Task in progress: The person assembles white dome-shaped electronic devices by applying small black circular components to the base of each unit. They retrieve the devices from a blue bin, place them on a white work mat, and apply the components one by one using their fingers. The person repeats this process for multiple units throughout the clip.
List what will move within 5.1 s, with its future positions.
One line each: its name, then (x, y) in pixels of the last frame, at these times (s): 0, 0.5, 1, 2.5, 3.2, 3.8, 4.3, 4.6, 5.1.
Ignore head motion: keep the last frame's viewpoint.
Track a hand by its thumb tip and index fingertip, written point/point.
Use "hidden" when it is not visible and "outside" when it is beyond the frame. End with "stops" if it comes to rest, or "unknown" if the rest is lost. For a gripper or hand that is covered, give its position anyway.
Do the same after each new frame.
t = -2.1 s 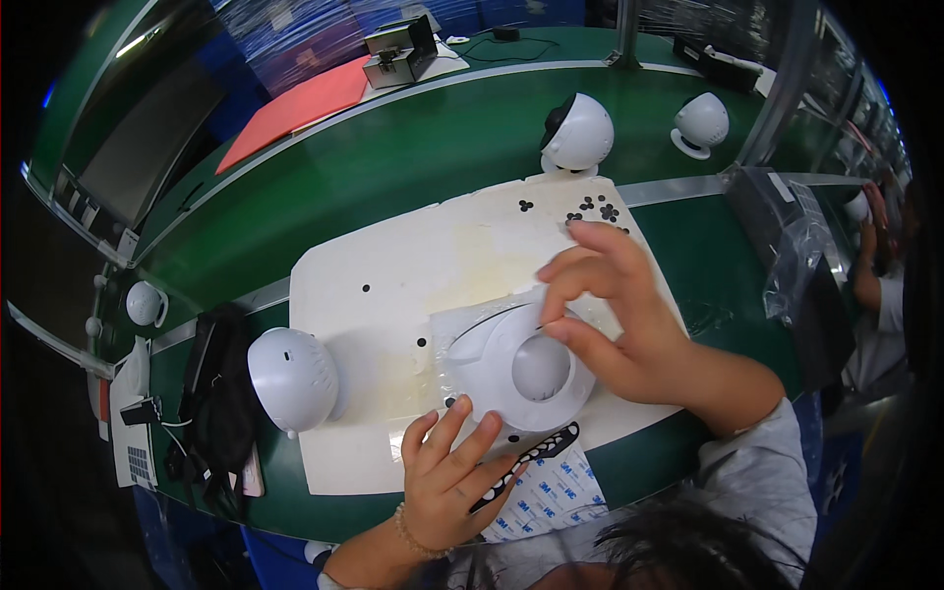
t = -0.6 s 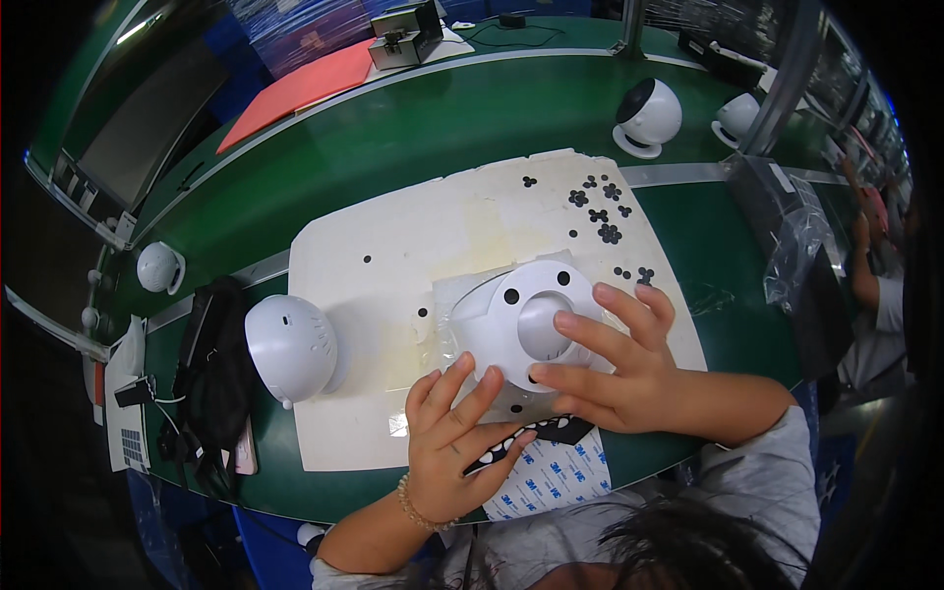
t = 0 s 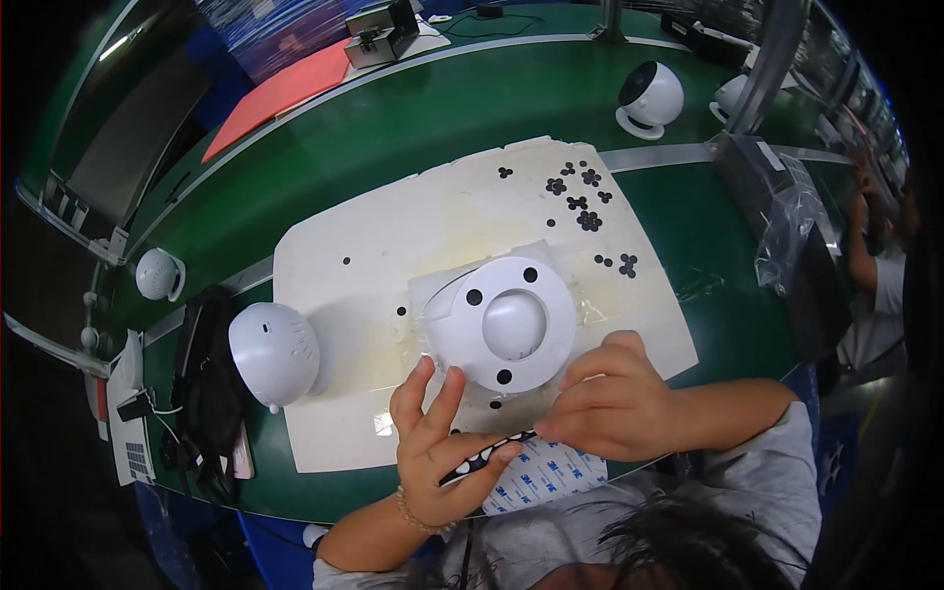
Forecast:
white dome-shaped device: (499, 323) (500, 322) (505, 319) (658, 47) stops
white dome-shaped device: (649, 99) (649, 99) (649, 99) (710, 93) (502, 323) (493, 321) stops
black sheet of adhesive dots: (494, 450) (534, 430) (535, 428) (531, 428) (535, 431) (504, 453) (507, 451) (477, 449) (462, 451)
left hand: (513, 445)/(497, 435) (512, 435)/(502, 425) (513, 434)/(502, 427) (505, 434)/(495, 412) (514, 449)/(510, 420) (496, 463)/(489, 449) (469, 441)/(478, 442) (471, 443)/(477, 447) (452, 431)/(463, 451)
right hand: (561, 438)/(549, 431) (572, 356)/(566, 346) (577, 363)/(571, 347) (681, 116)/(690, 113) (517, 276)/(494, 263) (535, 458)/(511, 428) (535, 473)/(513, 456) (515, 469)/(481, 457) (508, 467)/(478, 478)

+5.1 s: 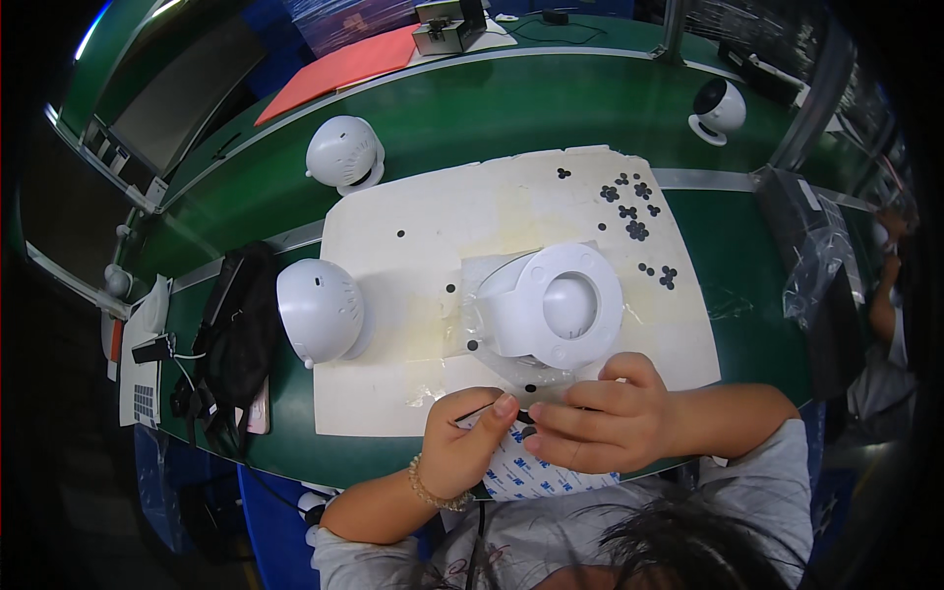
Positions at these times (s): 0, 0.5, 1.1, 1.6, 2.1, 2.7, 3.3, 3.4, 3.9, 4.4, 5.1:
white dome-shaped device: (550, 307) (550, 307) (529, 322) (522, 333) (521, 326) (510, 323) (516, 317) stops
black sheet of adhesive dots: (521, 417) (537, 428) (549, 430) (544, 436) (542, 437) (535, 431) (532, 432) (535, 429) (535, 432) (548, 443) (524, 438)
left hand: (512, 398)/(514, 422) (491, 406)/(492, 415) (514, 433)/(509, 419) (503, 441)/(499, 423) (502, 439)/(494, 424) (502, 431)/(491, 419) (501, 429)/(488, 419) (502, 427)/(489, 418) (503, 425)/(490, 419) (495, 426)/(484, 417) (481, 450)/(474, 437)
right hand: (563, 435)/(538, 441) (591, 432)/(582, 376) (589, 276)/(593, 177) (579, 283)/(589, 179) (575, 292)/(578, 233) (517, 297)/(493, 211) (551, 358)/(542, 339) (546, 370)/(543, 358) (534, 376)/(530, 365) (562, 477)/(553, 399) (577, 431)/(558, 400)

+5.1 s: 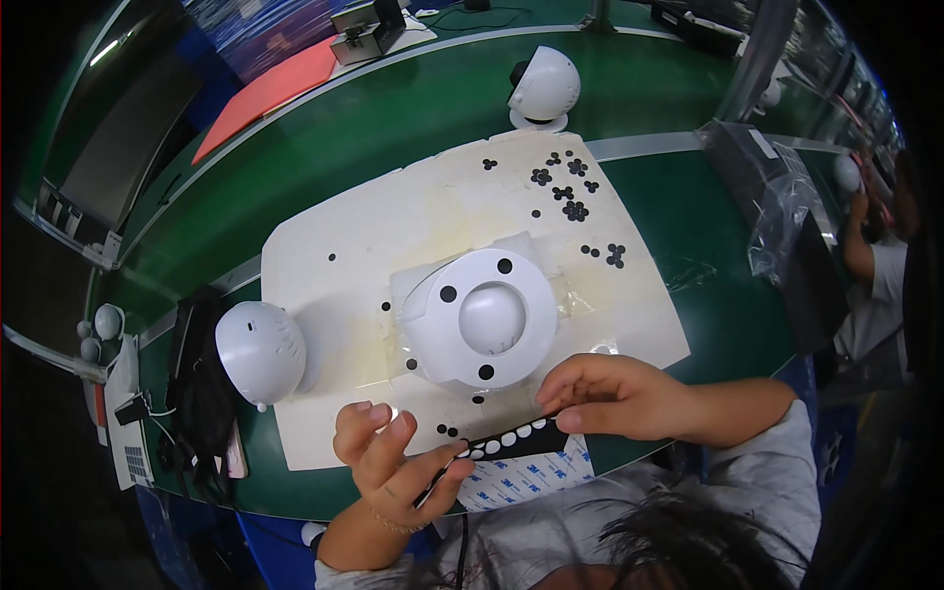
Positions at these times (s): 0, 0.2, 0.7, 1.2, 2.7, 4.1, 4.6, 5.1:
white dome-shaped device: (481, 317) (481, 317) (481, 317) (479, 316) (666, 50) stops
black sheet of adhesive dots: (509, 441) (508, 448) (515, 437) (522, 421) (525, 433) (502, 440) (482, 448) (483, 449)
left hand: (469, 460)/(459, 449) (482, 472)/(471, 460) (470, 448)/(462, 436) (481, 429)/(470, 420) (499, 454)/(500, 433) (480, 451)/(468, 442) (485, 454)/(476, 450) (484, 453)/(482, 441)
right hand: (561, 425)/(536, 397) (561, 426)/(542, 412) (577, 400)/(568, 387) (553, 345)/(548, 338) (622, 116)/(648, 103) (524, 454)/(501, 411) (515, 458)/(499, 438) (519, 456)/(502, 443)

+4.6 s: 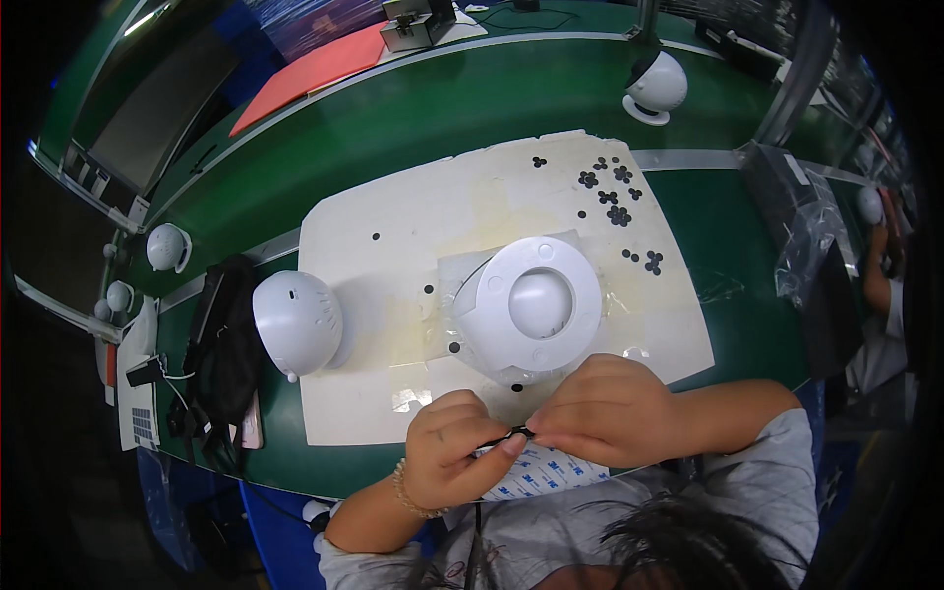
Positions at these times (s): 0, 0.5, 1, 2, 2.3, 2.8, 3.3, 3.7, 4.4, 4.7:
black sheet of adhesive dots: (519, 432) (521, 433) (535, 432) (524, 430) (555, 427) stops
left hand: (520, 438)/(513, 434) (521, 437)/(520, 425) (511, 433)/(507, 428) (502, 430)/(493, 429) (519, 421)/(517, 412) stops
right hand: (551, 444)/(539, 422) (554, 442)/(541, 428) (558, 452)/(549, 430) (574, 470)/(555, 490) (585, 276)/(589, 187) (574, 271)/(558, 200) (529, 290)/(500, 216) (531, 296)/(503, 240) (563, 350)/(553, 329) (560, 365)/(562, 357)

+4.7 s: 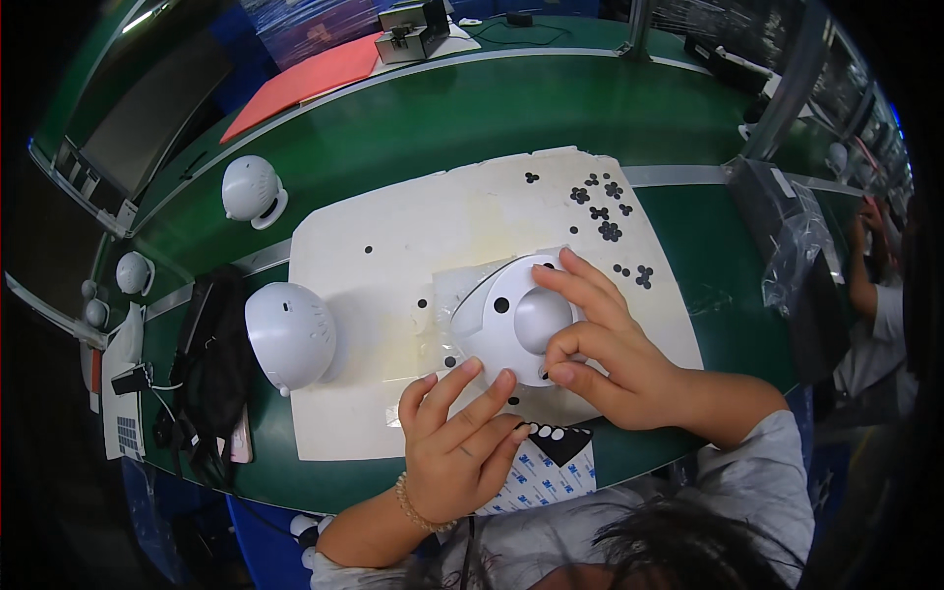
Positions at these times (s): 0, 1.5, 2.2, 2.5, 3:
white dome-shaped device: (521, 320) (524, 322) (525, 323) (548, 225) (638, 112)
black sheet of adhesive dots: (552, 440) (553, 439) (554, 437) (547, 437) (532, 433)
left hand: (517, 429)/(512, 422) (511, 428)/(509, 425) (511, 428)/(508, 423) (510, 433)/(510, 420) (497, 436)/(504, 412)
right hand: (559, 375)/(560, 367) (596, 343)/(590, 335) (601, 342)/(592, 315) (619, 197)/(603, 205) (587, 152)/(589, 148)

